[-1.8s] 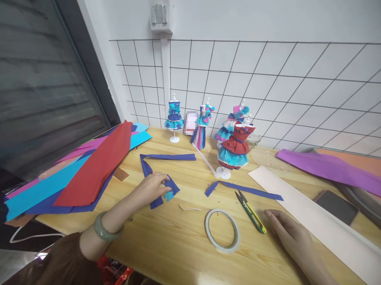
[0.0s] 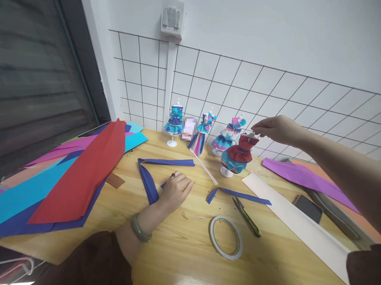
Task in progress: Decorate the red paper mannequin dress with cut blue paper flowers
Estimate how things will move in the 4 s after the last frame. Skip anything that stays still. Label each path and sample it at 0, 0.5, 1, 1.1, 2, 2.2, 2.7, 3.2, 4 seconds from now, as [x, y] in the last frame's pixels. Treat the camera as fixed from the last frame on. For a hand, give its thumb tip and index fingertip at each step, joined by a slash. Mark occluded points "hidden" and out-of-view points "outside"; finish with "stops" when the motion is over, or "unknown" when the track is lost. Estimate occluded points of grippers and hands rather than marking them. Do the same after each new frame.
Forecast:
light blue paper flower: [172, 204] [172, 204] [172, 204] [172, 204] [172, 204] [172, 204] [172, 207] [184, 194] [191, 190]
left hand: [193, 182]/[192, 190] [192, 183]/[191, 191] [192, 182]/[190, 191] [191, 182]/[190, 191] [182, 171]/[183, 177] [182, 188]/[180, 188] [170, 204]/[170, 204] [184, 192]/[181, 191] [191, 192]/[192, 183]

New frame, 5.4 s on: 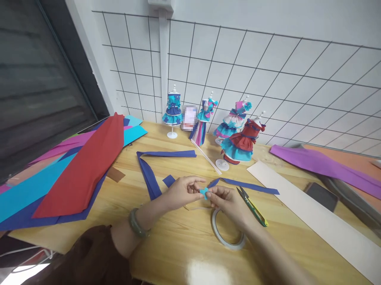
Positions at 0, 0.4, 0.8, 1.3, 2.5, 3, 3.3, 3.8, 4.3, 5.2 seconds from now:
light blue paper flower: [204, 192] [204, 196] [189, 183] [187, 187] hidden hidden hidden hidden [184, 182] [184, 182]
roll of white double-sided tape: [228, 228] [228, 228] [228, 228] [225, 233] [220, 234] stops
left hand: [204, 196]/[207, 182] [206, 195]/[206, 183] [186, 181]/[192, 171] [191, 181]/[195, 178] [199, 188]/[202, 179] [204, 197]/[209, 188] [204, 195]/[208, 188] [205, 192]/[203, 183] [208, 198]/[211, 182] [211, 195]/[209, 200]
right hand: [206, 193]/[206, 197] [205, 196]/[205, 201] [215, 197]/[211, 196] [205, 205]/[201, 207] [209, 201]/[205, 194] [208, 204]/[201, 203] [209, 204]/[204, 204] [211, 202]/[207, 205] [212, 196]/[209, 199] [211, 197]/[207, 200]

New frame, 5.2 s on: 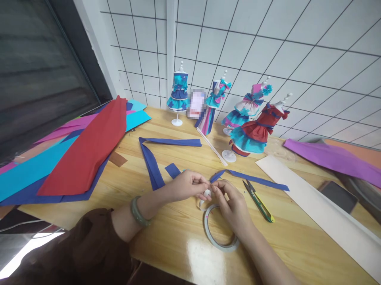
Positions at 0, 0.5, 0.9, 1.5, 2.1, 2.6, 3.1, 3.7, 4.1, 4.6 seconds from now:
yellow and black thread snips: [259, 201] [249, 193] [256, 191] [222, 196] [216, 196] [217, 196] [217, 196] [233, 191] [234, 190] [241, 192]
left hand: [216, 187]/[212, 192] [212, 179]/[209, 187] [214, 190]/[209, 185] [213, 191]/[210, 186] [214, 202]/[215, 194] [213, 203]/[215, 194] [212, 203]/[216, 195] [211, 199]/[212, 180] [213, 203]/[215, 174] [216, 213]/[223, 179]
right hand: [215, 188]/[210, 191] [247, 183]/[245, 182] [261, 196]/[253, 195] [224, 197]/[219, 205] [217, 198]/[206, 198] [216, 196]/[206, 198] [216, 198]/[206, 199] [231, 194]/[228, 192] [231, 187]/[225, 186] [222, 181]/[219, 183]

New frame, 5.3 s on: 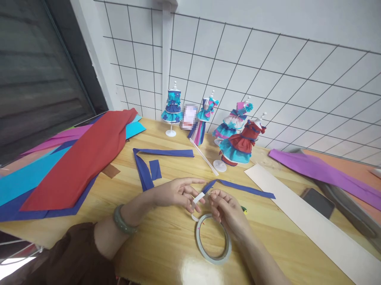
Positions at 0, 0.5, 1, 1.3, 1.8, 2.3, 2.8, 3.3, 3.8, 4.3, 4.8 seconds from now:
left hand: [198, 208]/[207, 184] [188, 180]/[194, 181] [201, 175]/[199, 175] [216, 171]/[214, 169] [237, 164]/[238, 163] [236, 163]/[236, 164] [236, 163]/[236, 164] [237, 163]/[235, 165] [236, 163]/[236, 164] [240, 162]/[233, 166] [239, 161]/[232, 165]
right hand: [212, 194]/[212, 198] [207, 194]/[208, 200] [244, 169]/[243, 176] [249, 158]/[250, 167] [244, 161]/[241, 165] [243, 161]/[239, 164] [243, 162]/[239, 165] [242, 161]/[240, 167] stops

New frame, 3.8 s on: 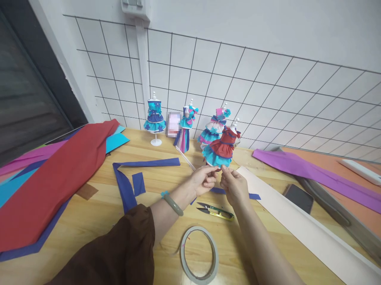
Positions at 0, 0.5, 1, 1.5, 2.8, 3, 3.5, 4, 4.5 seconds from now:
light blue paper flower: [165, 193] [165, 193] [165, 193] [165, 193] [165, 193] [165, 193] [177, 189] [210, 179] [215, 181]
left hand: [219, 169]/[219, 170] [222, 168]/[216, 172] [221, 167]/[215, 171] [221, 168]/[217, 172] [129, 107]/[143, 118] [130, 107]/[142, 115] [179, 121]/[182, 131] [210, 182]/[208, 183] [213, 184]/[212, 188]
right hand: [223, 167]/[223, 173] [223, 167]/[223, 174] [224, 168]/[225, 174] [226, 168]/[226, 175] [182, 201]/[185, 208] [176, 195]/[173, 197] [184, 189]/[185, 193] [215, 181]/[214, 183] [219, 182]/[221, 175]

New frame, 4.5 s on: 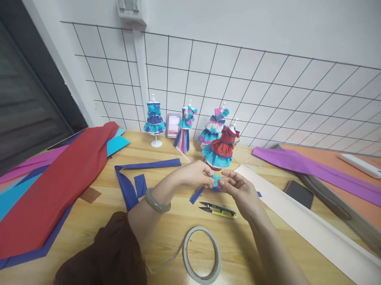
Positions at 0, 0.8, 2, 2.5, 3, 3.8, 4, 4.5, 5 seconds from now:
light blue paper flower: [216, 180] [222, 177] [220, 165] [222, 165] hidden hidden hidden hidden hidden
left hand: [214, 184]/[213, 188] [223, 179]/[221, 181] [218, 168]/[218, 166] [216, 168]/[221, 167] [204, 174]/[203, 176] [196, 167]/[194, 170] stops
right hand: [220, 181]/[222, 174] [225, 176]/[225, 177] [223, 165]/[225, 166] [227, 166]/[230, 168] [251, 124]/[250, 120] [245, 121]/[248, 126] [243, 121]/[249, 127] [239, 119]/[245, 125] [241, 120]/[245, 125]

